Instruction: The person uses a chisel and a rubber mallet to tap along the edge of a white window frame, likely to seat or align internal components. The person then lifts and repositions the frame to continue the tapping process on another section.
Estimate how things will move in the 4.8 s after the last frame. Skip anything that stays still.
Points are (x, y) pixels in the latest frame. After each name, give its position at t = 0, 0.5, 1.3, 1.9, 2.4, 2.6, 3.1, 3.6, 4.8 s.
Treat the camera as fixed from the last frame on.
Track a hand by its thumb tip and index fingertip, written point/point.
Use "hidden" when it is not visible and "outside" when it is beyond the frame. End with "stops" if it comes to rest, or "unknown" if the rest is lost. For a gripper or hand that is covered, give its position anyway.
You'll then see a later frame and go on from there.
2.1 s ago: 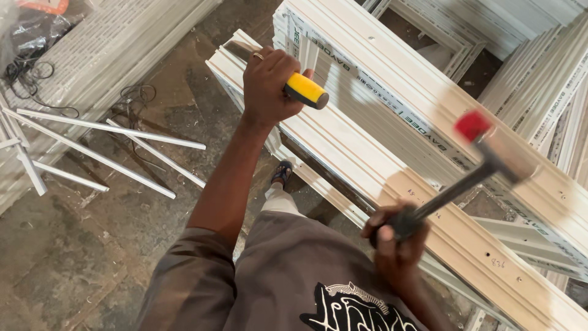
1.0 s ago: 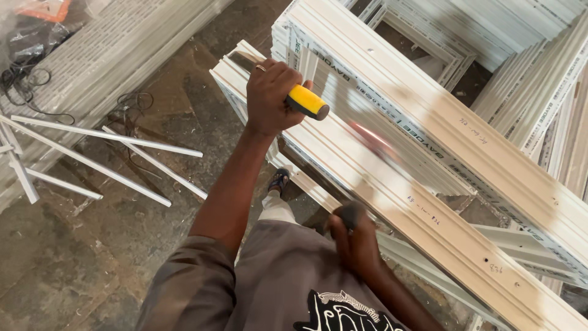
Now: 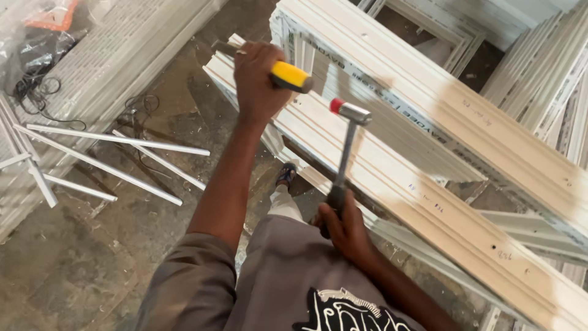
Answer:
chisel with yellow and black handle: (264, 65) (274, 77) (271, 77) (272, 77) (270, 74) (268, 76) (268, 76) (269, 75) (258, 67)
red-tipped mallet with black grip: (344, 165) (394, 174) (366, 163) (355, 163) (333, 162) (372, 175) (430, 191) (461, 237) (363, 158)
left hand: (294, 79)/(288, 66) (297, 87)/(292, 75) (295, 84)/(288, 76) (298, 85)/(289, 75) (294, 80)/(286, 72) (294, 83)/(288, 74) (292, 86)/(285, 75) (291, 83)/(284, 73) (282, 74)/(274, 66)
right hand: (327, 203)/(328, 204) (348, 207)/(350, 193) (334, 201)/(344, 185) (333, 200)/(340, 180) (328, 199)/(335, 193) (340, 209)/(350, 195) (358, 215)/(360, 203) (372, 223)/(381, 205) (334, 203)/(337, 195)

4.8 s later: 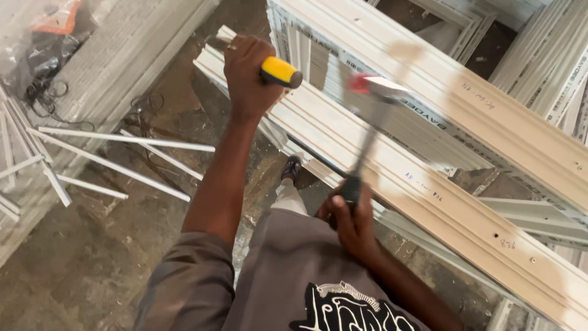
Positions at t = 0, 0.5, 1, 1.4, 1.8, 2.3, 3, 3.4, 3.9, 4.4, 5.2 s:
chisel with yellow and black handle: (254, 62) (272, 65) (271, 65) (272, 63) (269, 61) (271, 62) (284, 66) (275, 58) (274, 59) (276, 61) (271, 60)
red-tipped mallet with black grip: (366, 150) (462, 139) (444, 133) (453, 156) (410, 163) (458, 205) (449, 136) (414, 125) (398, 128) (397, 130) (347, 147)
left hand: (280, 67)/(271, 59) (296, 78)/(292, 65) (295, 74)/(288, 65) (294, 71)/(289, 63) (294, 73)/(288, 61) (295, 73)/(288, 58) (310, 74)/(307, 56) (305, 59)/(298, 50) (306, 59)/(298, 53) (306, 62)/(301, 54) (303, 56)/(291, 58)
right hand: (337, 197)/(341, 188) (381, 177)/(390, 164) (373, 178)/(384, 164) (378, 196)/(388, 177) (353, 207)/(353, 193) (363, 205)/(371, 190) (382, 179)/(393, 165) (369, 179)/(380, 162) (364, 181)/(374, 165) (364, 181)/(371, 165) (347, 199)/(353, 186)

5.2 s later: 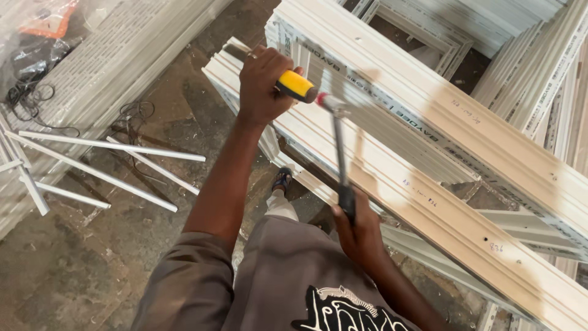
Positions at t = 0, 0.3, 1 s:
red-tipped mallet with black grip: (341, 158) (383, 179) (437, 155)
left hand: (302, 70)/(291, 72) (299, 69)/(287, 70) (304, 85)/(311, 67)
right hand: (340, 209)/(346, 196) (339, 207)/(342, 199) (370, 193)/(376, 181)

